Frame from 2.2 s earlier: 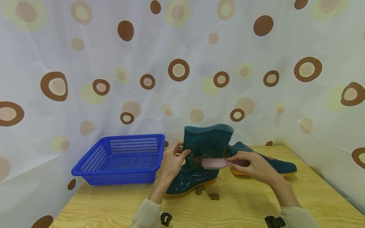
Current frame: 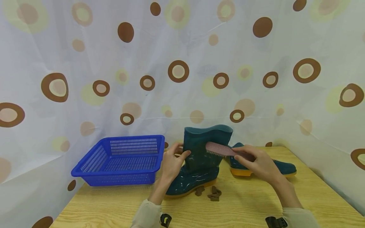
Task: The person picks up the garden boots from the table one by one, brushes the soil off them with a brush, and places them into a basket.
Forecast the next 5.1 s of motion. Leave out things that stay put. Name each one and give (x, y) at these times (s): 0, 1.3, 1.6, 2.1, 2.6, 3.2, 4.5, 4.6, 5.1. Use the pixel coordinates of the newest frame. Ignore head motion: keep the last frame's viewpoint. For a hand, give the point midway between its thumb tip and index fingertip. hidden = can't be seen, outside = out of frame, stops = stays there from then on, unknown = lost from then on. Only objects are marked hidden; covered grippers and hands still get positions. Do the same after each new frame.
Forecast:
dark green rubber garden boot: (200, 164) (200, 165) (201, 165) (200, 163) (202, 156) (196, 146) (139, 137) (138, 137) (141, 143)
left hand: (193, 147) (192, 165) (192, 165) (193, 163) (195, 157) (186, 147) (134, 138) (134, 139) (136, 144)

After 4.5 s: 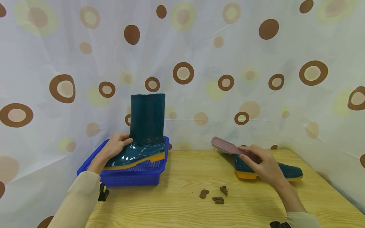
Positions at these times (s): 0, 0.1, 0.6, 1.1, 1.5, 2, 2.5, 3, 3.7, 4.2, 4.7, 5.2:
dark green rubber garden boot: (144, 138) (143, 138) (145, 144) (149, 148) (147, 153) stops
pink cleaning brush: (233, 149) (233, 149) (233, 148) (234, 149) (234, 149) (236, 147) (244, 145) (247, 143) (260, 140) (263, 139) (261, 139) (258, 139)
left hand: (139, 139) (139, 140) (140, 145) (143, 151) (141, 153) (148, 150) (175, 141) (201, 145) (230, 150) (238, 148) (240, 144) (236, 143)
right hand: (242, 152) (242, 152) (242, 153) (244, 153) (243, 153) (246, 151) (252, 149) (257, 147) (269, 144) (273, 144) (271, 144) (268, 145)

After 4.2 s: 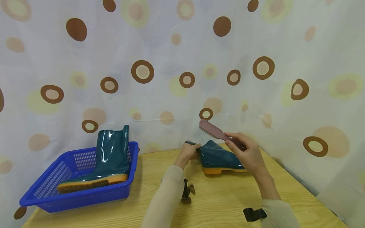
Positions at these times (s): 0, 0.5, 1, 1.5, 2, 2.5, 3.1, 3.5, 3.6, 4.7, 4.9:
dark green rubber garden boot: (221, 158) (220, 154) (214, 153) (200, 154) (186, 156) (172, 160) (171, 161) (169, 162) (169, 163) (165, 162) (165, 163)
pink cleaning brush: (220, 134) (219, 134) (216, 135) (211, 137) (207, 140) (201, 144) (194, 147) stops
left hand: (203, 144) (205, 141) (200, 140) (187, 144) (172, 148) (158, 153) (156, 155) (156, 152) (155, 151) (152, 151) (151, 149)
right hand: (229, 139) (228, 138) (225, 139) (221, 141) (216, 144) (210, 146) (203, 150) stops

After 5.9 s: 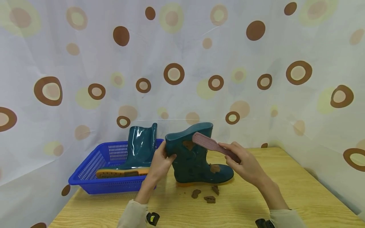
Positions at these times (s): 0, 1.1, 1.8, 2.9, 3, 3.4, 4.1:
pink cleaning brush: (214, 146) (211, 153) (217, 149) (209, 156) (210, 157) (212, 159) (212, 155)
right hand: (225, 149) (222, 155) (228, 152) (221, 156) stops

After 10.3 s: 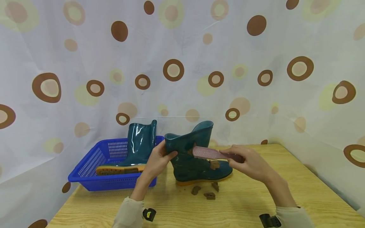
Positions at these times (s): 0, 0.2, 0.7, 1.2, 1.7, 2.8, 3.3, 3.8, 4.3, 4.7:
pink cleaning brush: (217, 154) (218, 152) (216, 151) (219, 154) (220, 148) (221, 148) (220, 154) (221, 154) (225, 148) (226, 150)
right hand: (227, 155) (228, 153) (226, 152) (229, 155) (231, 151) (232, 150) (230, 155) (231, 154) (234, 149) (234, 151)

